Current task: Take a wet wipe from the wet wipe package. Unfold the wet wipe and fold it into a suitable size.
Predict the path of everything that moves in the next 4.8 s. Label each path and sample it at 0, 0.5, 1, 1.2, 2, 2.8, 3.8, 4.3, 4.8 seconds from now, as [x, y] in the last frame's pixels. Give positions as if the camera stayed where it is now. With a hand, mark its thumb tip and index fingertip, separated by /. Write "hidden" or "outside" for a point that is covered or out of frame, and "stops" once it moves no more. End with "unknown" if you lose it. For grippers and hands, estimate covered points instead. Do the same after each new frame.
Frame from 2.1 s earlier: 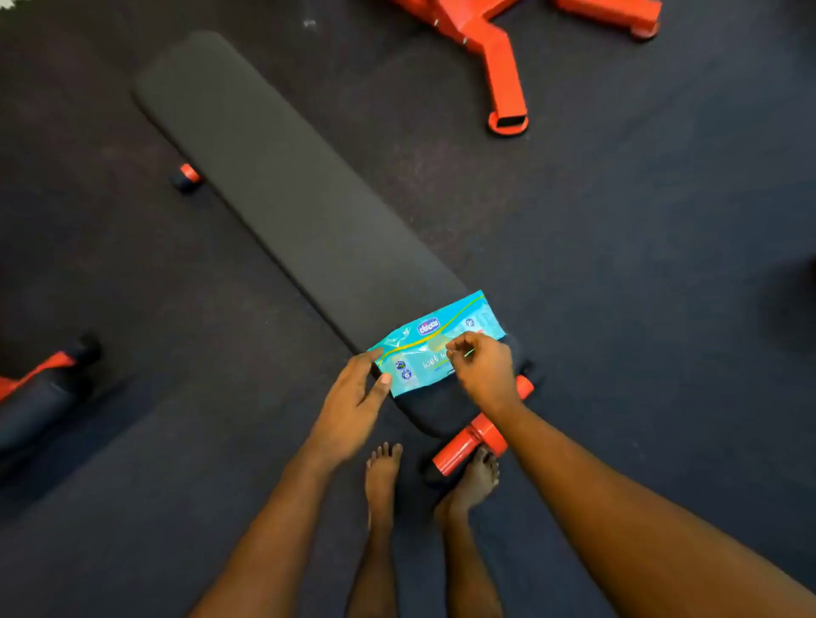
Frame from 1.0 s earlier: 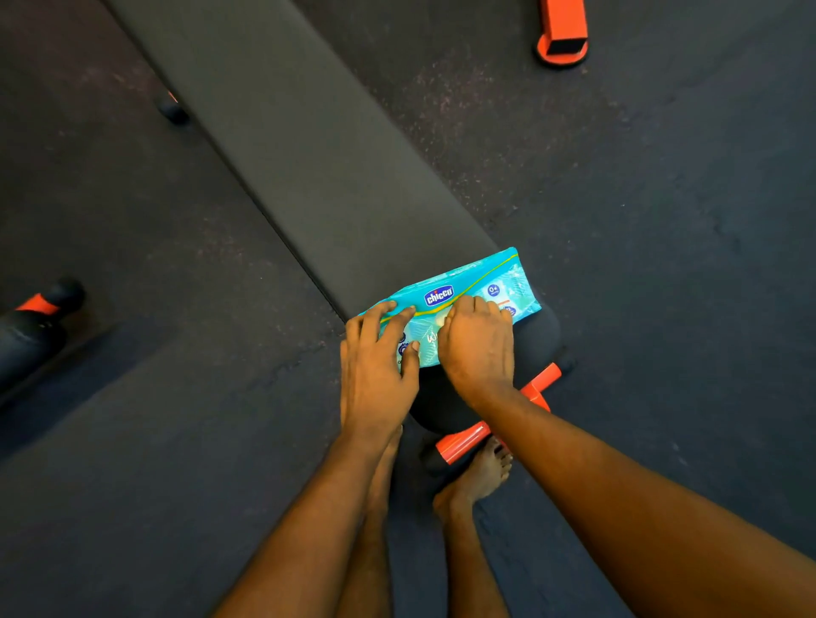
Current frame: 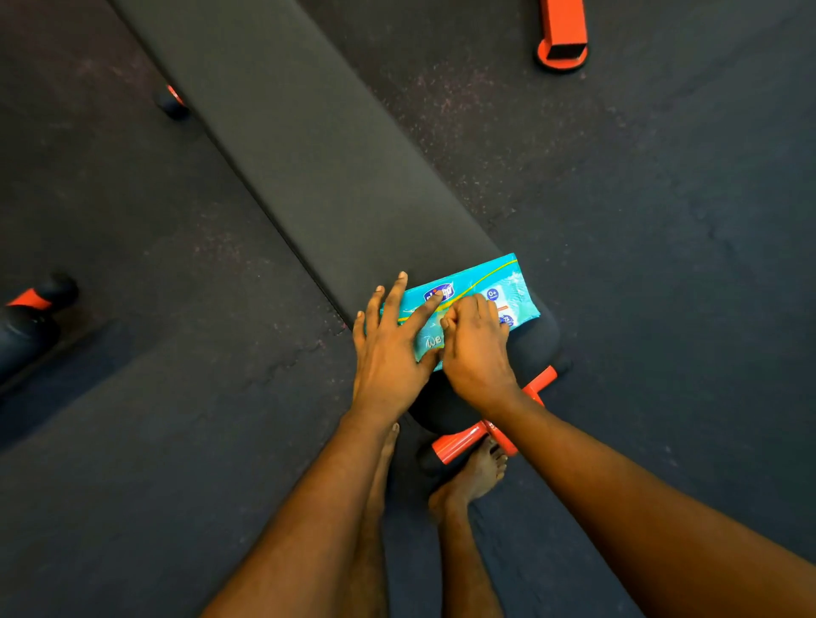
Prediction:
white wet wipe: hidden [450, 315] [466, 309] [478, 273] hidden hidden hidden hidden hidden
left hand: [439, 347]/[436, 294] [437, 353]/[426, 294] [439, 354]/[427, 288] [450, 340]/[420, 261] unknown
right hand: [447, 315]/[450, 316] [451, 323]/[459, 306] [474, 291]/[484, 302] [499, 242]/[509, 260] unknown

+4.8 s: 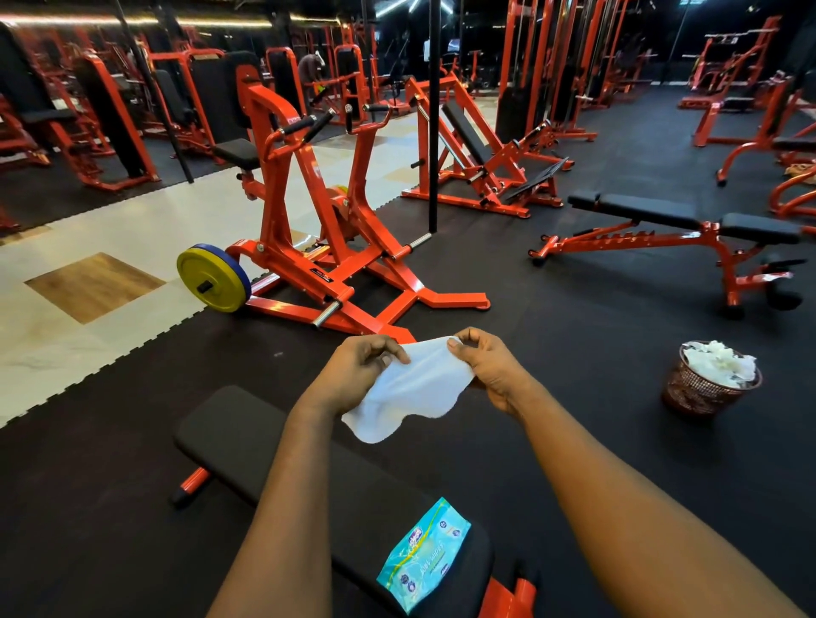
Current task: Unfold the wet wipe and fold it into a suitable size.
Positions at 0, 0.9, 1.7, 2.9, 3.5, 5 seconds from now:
white wet wipe: [408, 387] [394, 367] [406, 366] [413, 336] [418, 319] [421, 329]
left hand: [383, 361]/[407, 364] [362, 347]/[366, 328] [367, 343]/[371, 329] [373, 299]/[378, 296] [394, 291]/[375, 273] [378, 314]/[390, 301]
right hand: [449, 341]/[448, 348] [440, 353]/[425, 340] [442, 351]/[435, 342] [448, 322]/[452, 318] [445, 295]/[449, 297] [439, 286]/[450, 311]

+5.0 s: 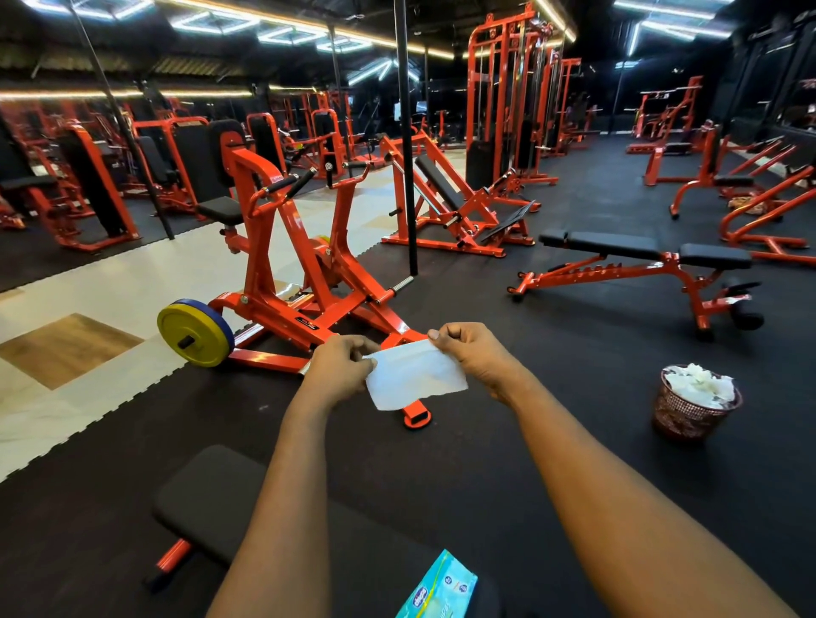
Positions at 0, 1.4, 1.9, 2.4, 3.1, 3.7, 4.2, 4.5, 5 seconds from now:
white wet wipe: [414, 373] [421, 377] [420, 375] [420, 371] [421, 370] [424, 375] [431, 361] [446, 353] [514, 391]
left hand: [371, 361]/[382, 348] [396, 349]/[409, 342] [391, 342]/[395, 336] [395, 350]/[402, 346] [402, 362]/[402, 345] [399, 363]/[401, 356] [403, 345]/[399, 347] [419, 339]/[407, 326] [503, 373]/[515, 366]
right hand: [429, 331]/[441, 354] [435, 354]/[440, 350] [437, 358]/[446, 336] [447, 358]/[441, 352] [444, 361]/[441, 351] [450, 371]/[446, 354] [462, 348]/[453, 351] [470, 335]/[464, 337] [516, 372]/[518, 349]

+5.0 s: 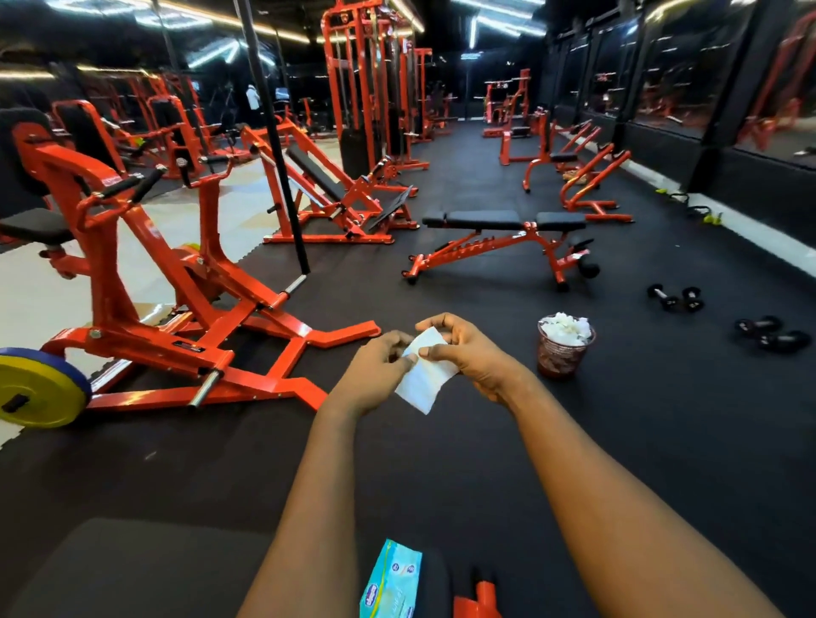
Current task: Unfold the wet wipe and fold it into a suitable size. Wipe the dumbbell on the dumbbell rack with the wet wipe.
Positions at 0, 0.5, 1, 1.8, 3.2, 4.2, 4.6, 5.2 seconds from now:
white wet wipe: [425, 372] [608, 352] outside outside outside outside outside outside
left hand: [411, 357]/[421, 347] [580, 344]/[590, 338] outside outside outside outside outside outside
right hand: [423, 353]/[421, 331] [622, 357]/[625, 349] outside outside outside outside outside outside

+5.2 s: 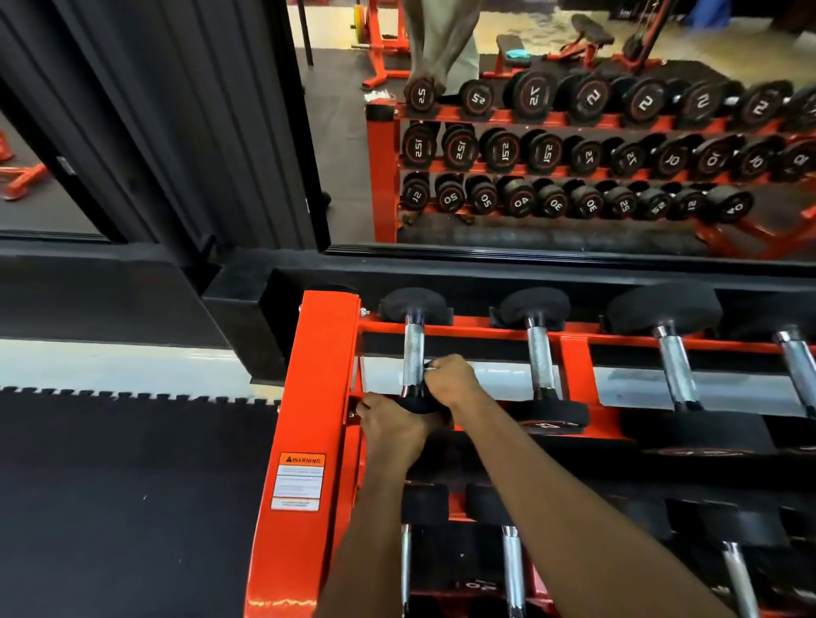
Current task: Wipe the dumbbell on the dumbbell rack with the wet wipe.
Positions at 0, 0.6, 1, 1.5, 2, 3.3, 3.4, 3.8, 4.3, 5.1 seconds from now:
white wet wipe: [431, 366] [434, 364] [423, 339] [399, 321] [400, 345] [411, 356] [429, 357] [439, 379] [489, 400] [667, 469]
left hand: [454, 418]/[382, 399] [457, 416]/[383, 395] [450, 421]/[379, 394] [455, 419]/[372, 390] [458, 419]/[377, 390] [455, 418]/[385, 392] [454, 420]/[384, 392] [459, 421]/[373, 386] [465, 371]/[466, 379] [623, 434]/[619, 437]
right hand: [428, 379]/[422, 386] [435, 370]/[421, 364] [433, 364]/[414, 341] [408, 336]/[400, 339] [426, 351]/[397, 363] [422, 359]/[410, 357] [424, 369]/[411, 368] [446, 373]/[431, 371] [500, 393]/[486, 387] [675, 470]/[678, 450]

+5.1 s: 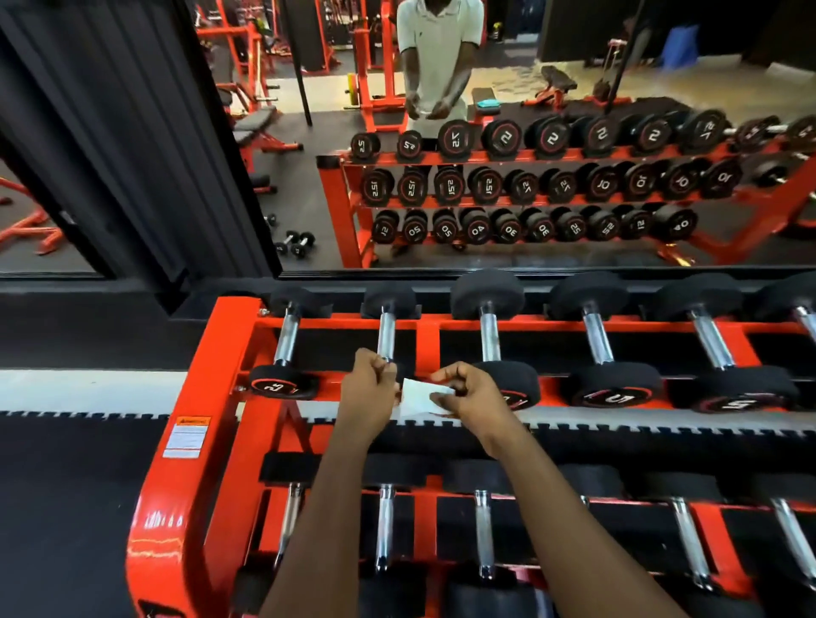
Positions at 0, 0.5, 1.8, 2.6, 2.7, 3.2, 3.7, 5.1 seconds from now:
white wet wipe: [425, 398] [414, 383] [402, 350] [402, 356] [400, 349] [375, 358] hidden [401, 342]
left hand: [388, 371]/[383, 372] [387, 377]/[396, 363] [414, 376]/[362, 386] [414, 371]/[366, 379] stops
right hand: [431, 399]/[433, 383] [420, 363]/[416, 381] [400, 355]/[399, 357] [405, 361]/[404, 366] [402, 361]/[399, 363] [383, 352]/[366, 367] [378, 354]/[366, 365] [399, 350]/[396, 352]

